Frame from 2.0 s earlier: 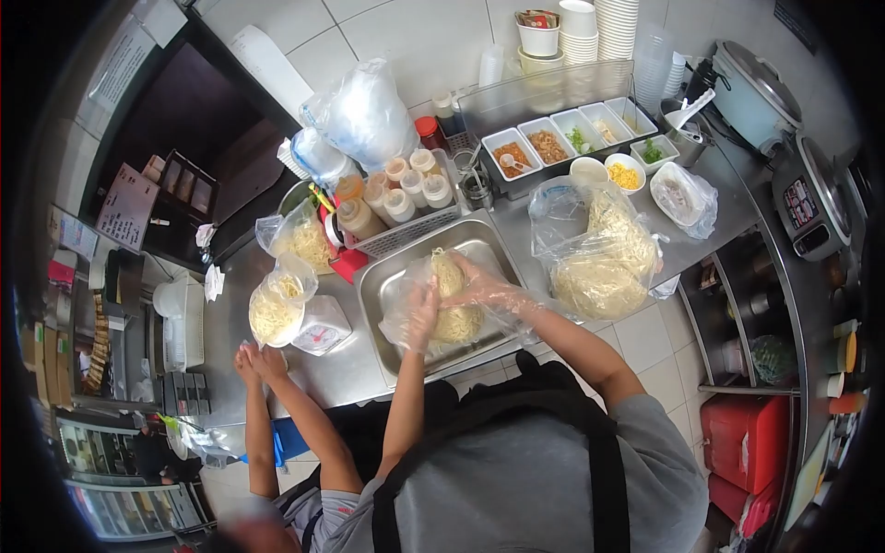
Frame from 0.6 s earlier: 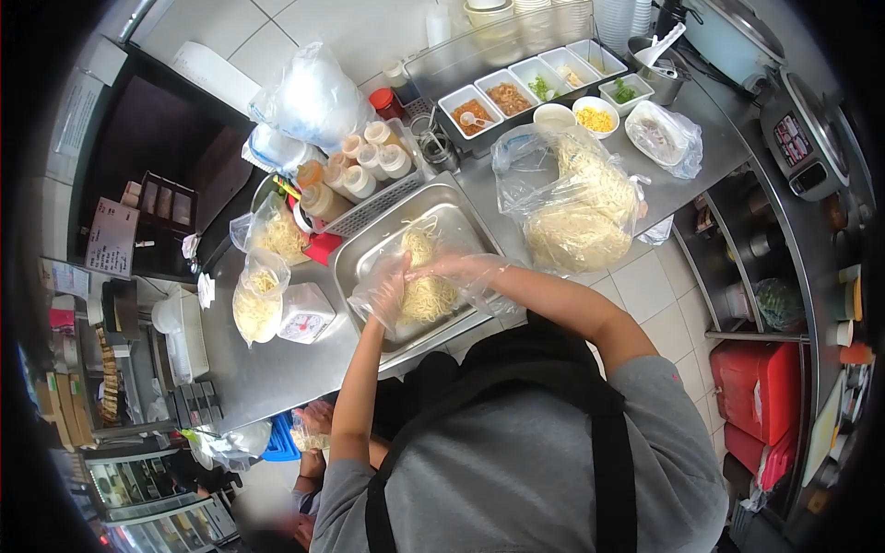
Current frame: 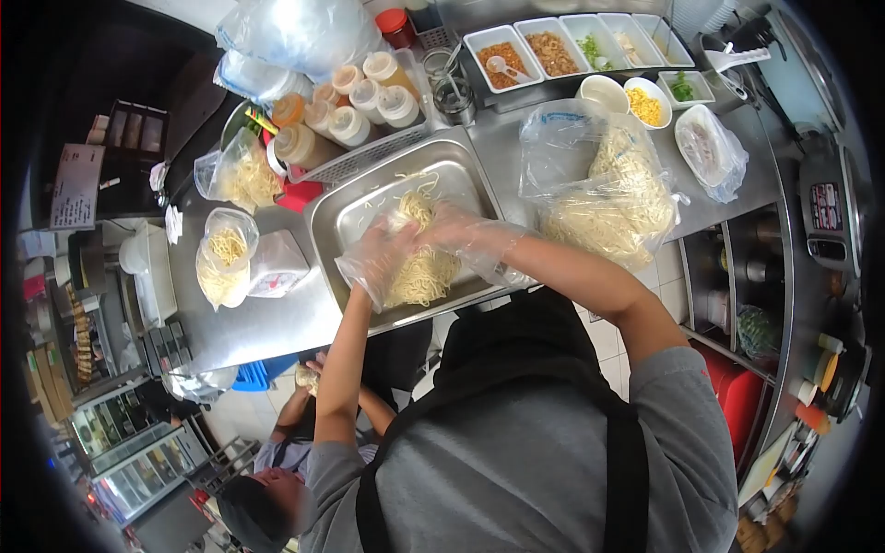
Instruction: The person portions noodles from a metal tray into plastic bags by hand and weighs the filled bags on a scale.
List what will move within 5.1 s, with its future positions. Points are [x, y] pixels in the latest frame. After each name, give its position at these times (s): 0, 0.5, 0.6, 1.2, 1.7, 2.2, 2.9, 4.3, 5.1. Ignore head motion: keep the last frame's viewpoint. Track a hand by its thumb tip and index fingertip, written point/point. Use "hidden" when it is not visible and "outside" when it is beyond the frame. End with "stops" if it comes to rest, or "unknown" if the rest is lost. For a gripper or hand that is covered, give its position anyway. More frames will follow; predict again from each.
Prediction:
bunch of loose yellow noodles: [420, 256] [413, 254] [412, 251] [383, 249] [383, 268] [403, 240] [403, 260] [415, 234] [412, 235]
left hand: [418, 220]/[399, 222] [404, 243]/[380, 227] [392, 267]/[384, 231] [364, 251]/[372, 235] [360, 263]/[356, 239] [387, 240]/[371, 216] [376, 255]/[368, 223] [415, 269]/[377, 215] [416, 247]/[407, 203]
right hand: [416, 251]/[419, 220] [414, 264]/[432, 188] [443, 288]/[433, 195] [389, 266]/[400, 182] [388, 267]/[372, 209] [422, 265]/[388, 207] [408, 242]/[399, 196] [426, 249]/[427, 202] [412, 245]/[413, 211]

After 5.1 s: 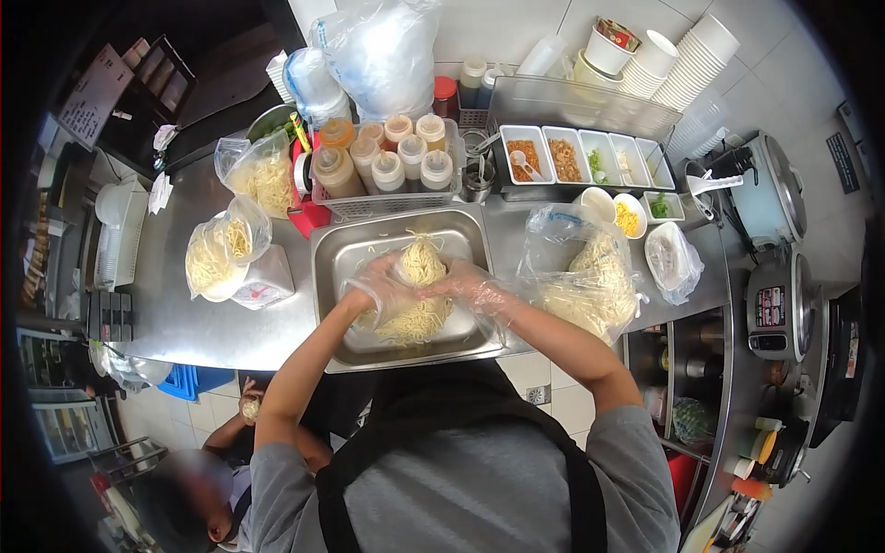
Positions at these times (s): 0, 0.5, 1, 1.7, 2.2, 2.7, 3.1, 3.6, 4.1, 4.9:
bunch of loose yellow noodles: [418, 288] [413, 283] [420, 299] [418, 289] [409, 284] [410, 294] [411, 297] [400, 287] [411, 298] [420, 252]
left hand: [420, 299]/[419, 258] [410, 308]/[404, 268] [419, 320]/[413, 262] [416, 308]/[407, 258] [396, 306]/[385, 261] [405, 301]/[400, 276] [406, 284]/[400, 286] [390, 257]/[405, 264] [398, 286]/[402, 280] [433, 337]/[397, 258]
right hand: [420, 296]/[421, 267] [415, 311]/[416, 244] [426, 334]/[421, 251] [418, 312]/[413, 252] [414, 323]/[417, 250] [406, 312]/[416, 262] [427, 283]/[430, 270] [431, 274]/[430, 258] [433, 288]/[439, 274] [447, 294]/[436, 261]

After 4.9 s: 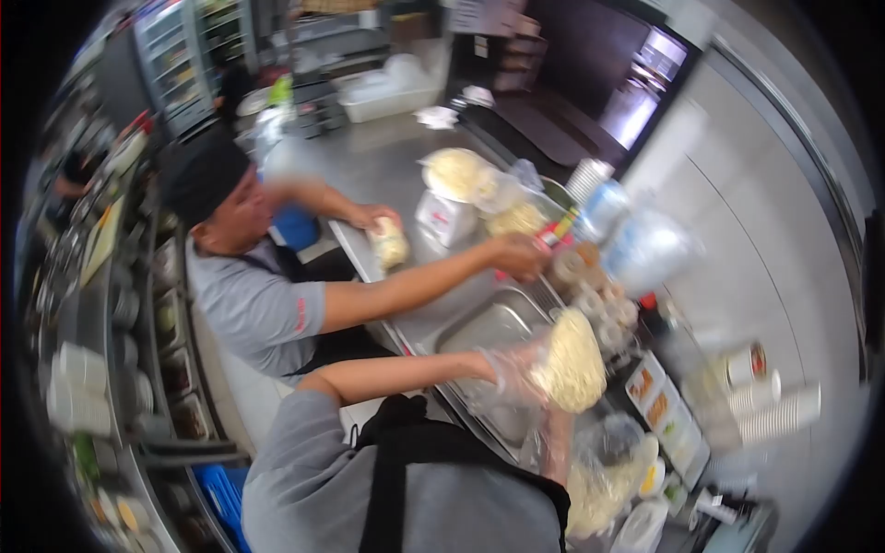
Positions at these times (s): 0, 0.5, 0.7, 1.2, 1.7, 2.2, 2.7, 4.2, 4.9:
bunch of loose yellow noodles: [571, 362] [593, 352] [600, 350] [596, 342] [609, 348] [560, 358] [552, 355] [596, 371] [582, 365]
left hand: [537, 405]/[570, 351] [551, 386]/[582, 328] [553, 393]/[598, 336] [564, 381]/[587, 325] [585, 369]/[598, 326] [554, 331]/[566, 342] [529, 315]/[553, 327] [559, 399]/[594, 342] [565, 361]/[580, 330]
right hand: [546, 399]/[555, 378] [555, 398]/[582, 353] [568, 393]/[582, 354] [569, 378]/[601, 342] [577, 380]/[644, 344] [541, 379]/[608, 339] [572, 399]/[576, 370] [584, 394]/[607, 355] [590, 390]/[598, 352]

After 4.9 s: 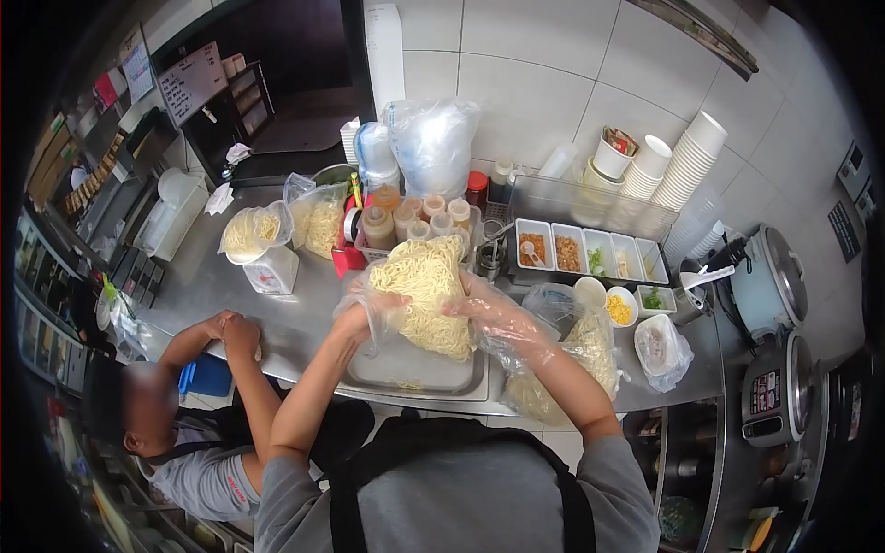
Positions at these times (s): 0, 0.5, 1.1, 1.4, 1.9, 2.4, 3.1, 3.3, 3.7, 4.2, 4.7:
bunch of loose yellow noodles: [426, 293] [428, 288] [427, 309] [426, 303] [419, 318] [411, 296] [428, 298] [422, 293] [411, 314] [416, 285] [414, 277]
left hand: [408, 303]/[404, 267] [416, 312]/[405, 269] [429, 312]/[415, 270] [410, 324]/[408, 292] [400, 316]/[407, 307] [406, 316]/[415, 298] [411, 308]/[420, 300] [409, 322]/[416, 301] [394, 311]/[416, 305] [433, 338]/[410, 283] [424, 323]/[393, 276]
right hand: [441, 309]/[432, 270] [436, 314]/[435, 275] [450, 284]/[435, 283] [463, 269]/[432, 269] [416, 318]/[428, 279] [418, 346]/[427, 262] [443, 301]/[434, 277] [440, 286]/[435, 264] [405, 347]/[402, 306] [420, 343]/[421, 288] [413, 348]/[423, 283]

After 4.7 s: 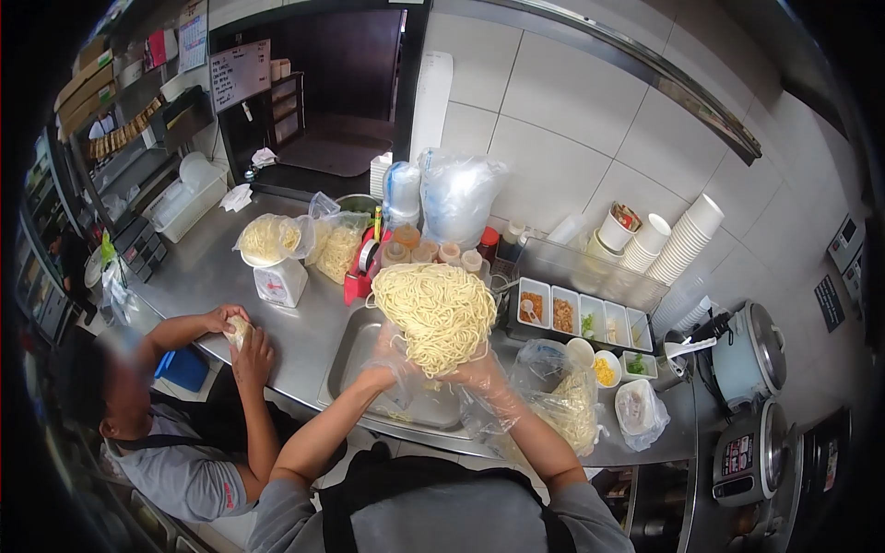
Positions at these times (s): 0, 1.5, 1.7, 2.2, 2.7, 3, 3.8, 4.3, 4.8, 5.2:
bunch of loose yellow noodles: [434, 314] [422, 341] [410, 356] [415, 360] [431, 368] [427, 367] [428, 369] [425, 369] [427, 356] [425, 359]
left hand: [435, 358]/[410, 310] [396, 356]/[400, 324] [394, 373]/[397, 341] [388, 383]/[391, 355] [428, 391]/[427, 368] [429, 401]/[420, 350] [432, 395]/[423, 353] [428, 394]/[422, 353] [431, 393]/[423, 338] [435, 385]/[424, 344]
right hand: [427, 377]/[441, 321] [416, 375]/[442, 315] [415, 377]/[433, 333] [433, 389]/[433, 358] [426, 370]/[423, 358] [427, 382]/[441, 338] [426, 395]/[431, 353] [421, 390]/[432, 352] [428, 385]/[437, 336] [429, 381]/[430, 340]

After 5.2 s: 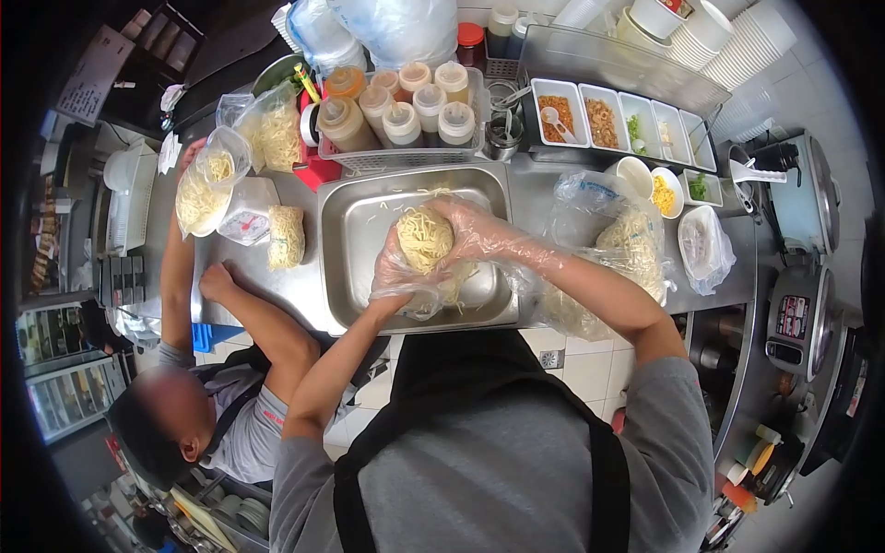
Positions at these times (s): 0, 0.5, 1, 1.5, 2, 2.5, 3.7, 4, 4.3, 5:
bunch of loose yellow noodles: [426, 245] [421, 243] [426, 246] [421, 251] [427, 251] [425, 251] [422, 254] [413, 253] [403, 261] [397, 247]
left hand: [450, 276]/[419, 219] [440, 262]/[415, 214] [440, 285]/[429, 232] [434, 279]/[417, 237] [434, 288]/[419, 225] [429, 257]/[412, 221] [414, 271]/[418, 245] [408, 279]/[418, 254] [406, 282]/[364, 253] [413, 281]/[394, 247]
right hand: [441, 273]/[425, 211] [427, 260]/[417, 199] [447, 300]/[428, 209] [433, 288]/[434, 222] [438, 278]/[432, 200] [421, 255]/[421, 196] [447, 261]/[439, 239] [456, 252]/[453, 234] [437, 231]/[442, 212] [429, 298]/[422, 214]

